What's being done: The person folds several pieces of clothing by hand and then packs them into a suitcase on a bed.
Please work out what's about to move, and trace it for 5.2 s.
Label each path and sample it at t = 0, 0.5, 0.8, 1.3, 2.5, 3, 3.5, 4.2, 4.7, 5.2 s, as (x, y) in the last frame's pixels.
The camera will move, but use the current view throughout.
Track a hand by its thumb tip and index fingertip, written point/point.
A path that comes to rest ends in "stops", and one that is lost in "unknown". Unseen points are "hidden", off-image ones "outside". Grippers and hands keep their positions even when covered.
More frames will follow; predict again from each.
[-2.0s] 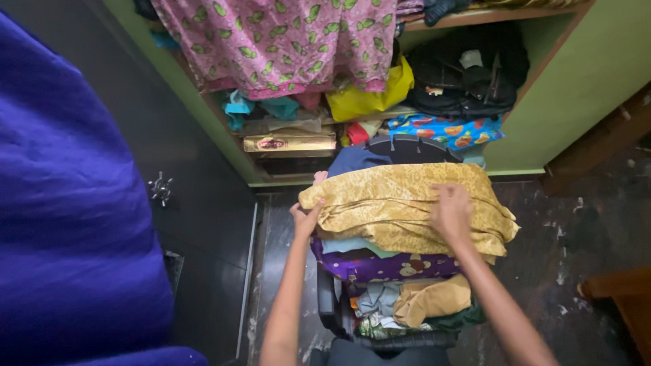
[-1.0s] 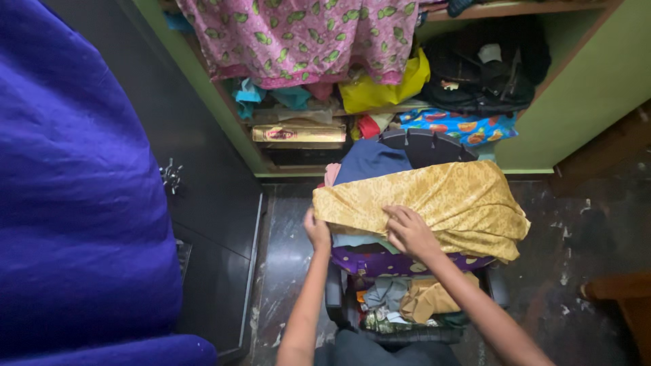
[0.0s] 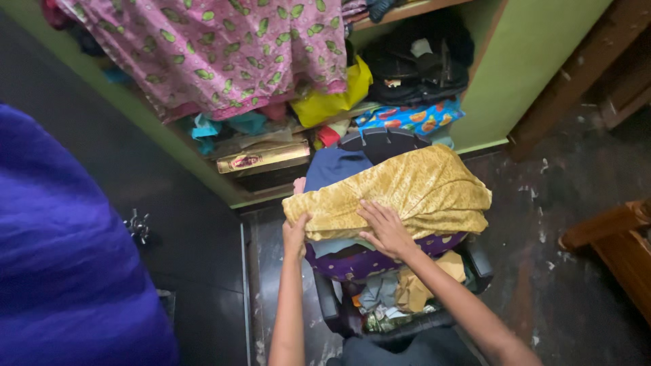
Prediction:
gold patterned garment: (393, 195) (392, 204) (403, 193) (396, 190) (397, 202) (370, 200) (380, 162) (361, 205) (380, 203) (377, 195)
left hand: (308, 215)/(306, 210) (311, 226)/(310, 220) (338, 188)/(327, 170) (327, 176)/(329, 167) (316, 211)/(321, 202) (262, 218)/(265, 205) (218, 232)/(224, 220) (263, 222)/(260, 217) (372, 238)/(349, 204) (408, 241)/(398, 214)
right hand: (361, 235)/(359, 210) (416, 224)/(416, 202) (450, 215)/(450, 192) (472, 182)/(464, 175) (457, 227)/(424, 236) (478, 182)/(466, 170) (470, 159)/(459, 147) (461, 210)/(455, 222) (463, 206)/(464, 193) (472, 180)/(467, 182)

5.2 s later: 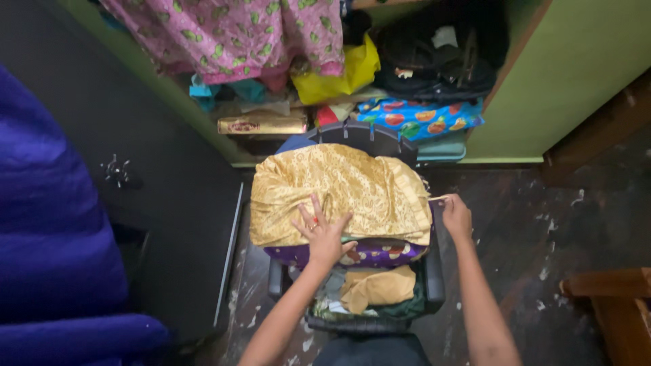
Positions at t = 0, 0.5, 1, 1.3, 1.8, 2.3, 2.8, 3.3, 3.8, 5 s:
left hand: (353, 247)/(350, 217) (338, 229)/(337, 219) (346, 236)/(340, 220) (347, 237)/(340, 219) (338, 229)/(338, 217) (342, 227)/(340, 220) (364, 231)/(375, 210) (310, 151)/(324, 143) (312, 156)/(330, 149) (320, 159)/(350, 167)
right hand: (448, 197)/(444, 197) (418, 192)/(418, 176) (434, 180)/(430, 175) (420, 188)/(414, 177) (432, 181)/(429, 180) (453, 139)/(439, 144) (446, 200)/(439, 198) (457, 214)/(456, 208) (347, 222)/(351, 204) (414, 233)/(428, 226)

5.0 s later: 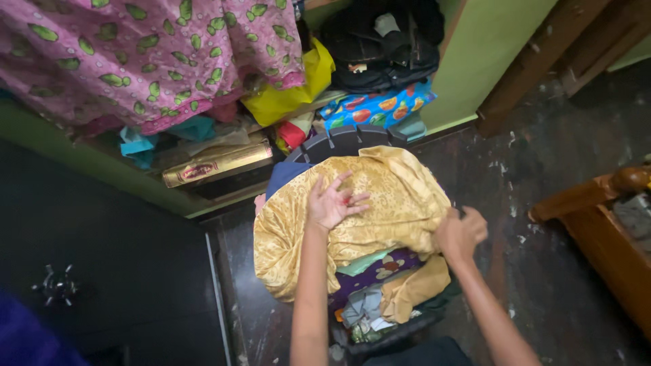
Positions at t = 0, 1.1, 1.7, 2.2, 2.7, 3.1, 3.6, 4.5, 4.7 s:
gold patterned garment: (351, 213) (343, 221) (356, 209) (359, 206) (332, 229) (326, 221) (333, 222) (326, 228) (325, 232)
left hand: (320, 175)/(351, 172) (226, 270)/(228, 255) (282, 237)/(282, 230) (287, 236)/(272, 234) (236, 300)/(228, 272) (223, 272)/(233, 250) (241, 273)/(248, 255) (222, 296)/(228, 272) (214, 307)/(218, 278)
right hand: (439, 215)/(450, 203) (286, 289)/(293, 244) (334, 201)/(330, 193) (318, 213)/(332, 182) (240, 325)/(226, 306) (329, 264)/(309, 233) (284, 279)/(275, 256) (212, 305)/(215, 300) (228, 321)/(224, 316)

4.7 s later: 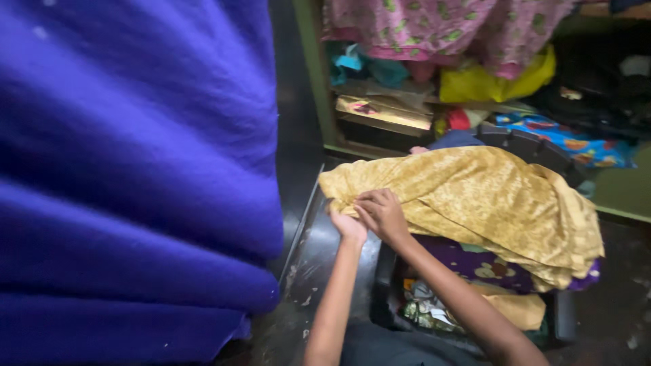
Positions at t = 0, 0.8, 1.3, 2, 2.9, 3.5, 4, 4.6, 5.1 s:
gold patterned garment: (468, 203) (467, 205) (458, 206) (462, 208) (452, 208) (435, 188) (501, 146) (512, 155) (461, 197)
left hand: (333, 200)/(347, 184) (325, 205)/(336, 191) (316, 210)/(324, 196) (326, 189)/(336, 186) (311, 180)/(319, 174) (309, 151)/(322, 143) (327, 78)/(341, 70) (337, 119)/(351, 109) (328, 183)/(336, 182)
right hand: (358, 210)/(358, 204) (335, 199)/(334, 196) (337, 219)/(336, 214) (359, 219)/(358, 208) (430, 241)/(432, 237) (517, 251)/(514, 223) outside outside (607, 251)/(590, 235)

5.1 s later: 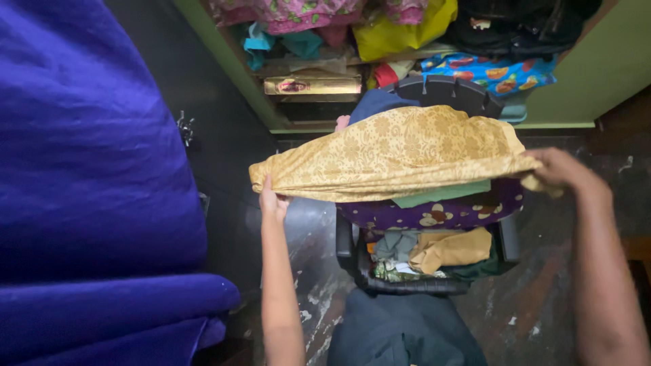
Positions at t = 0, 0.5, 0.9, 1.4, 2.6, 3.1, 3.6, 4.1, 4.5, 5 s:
gold patterned garment: (397, 155) (388, 151) (388, 154) (391, 150) (437, 142) (435, 145) (433, 141) (437, 142) (441, 141) (408, 147)
left hand: (267, 175)/(277, 171) (271, 172)/(274, 167) (273, 171)/(275, 167) (275, 179)/(277, 174) (425, 166)/(413, 136) (386, 147)/(373, 120) (388, 145)/(355, 122) (387, 146)/(347, 128) (374, 145)/(372, 140) (352, 126)/(342, 127)
right hand: (534, 170)/(518, 159) (484, 132)/(497, 113) (416, 159)/(415, 137) (381, 156)/(389, 150) (441, 130)/(434, 124) (419, 136)/(430, 121) (426, 142)/(428, 116) (382, 170)/(396, 138) (388, 173)/(403, 131) (367, 175)/(375, 147)

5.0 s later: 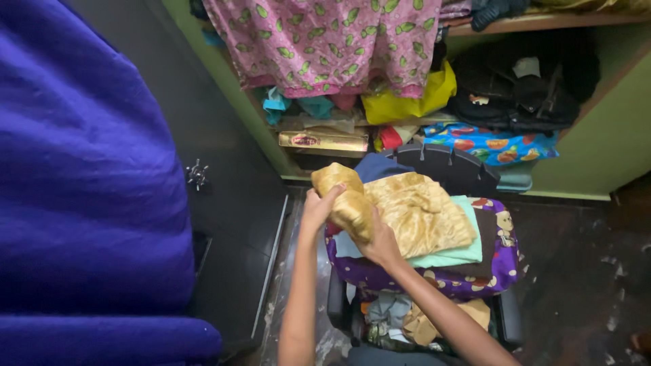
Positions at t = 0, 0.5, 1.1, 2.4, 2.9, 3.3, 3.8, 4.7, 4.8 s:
gold patterned garment: (397, 210) (416, 209) (426, 217) (458, 241) outside outside outside outside outside
left hand: (344, 187)/(336, 186) (383, 206)/(360, 183) (403, 218)/(371, 199) (391, 199)/(428, 215) outside outside outside outside outside
right hand: (356, 234)/(366, 207) (412, 223)/(399, 220) (424, 245)/(443, 252) (486, 263)/(470, 252) outside outside unknown

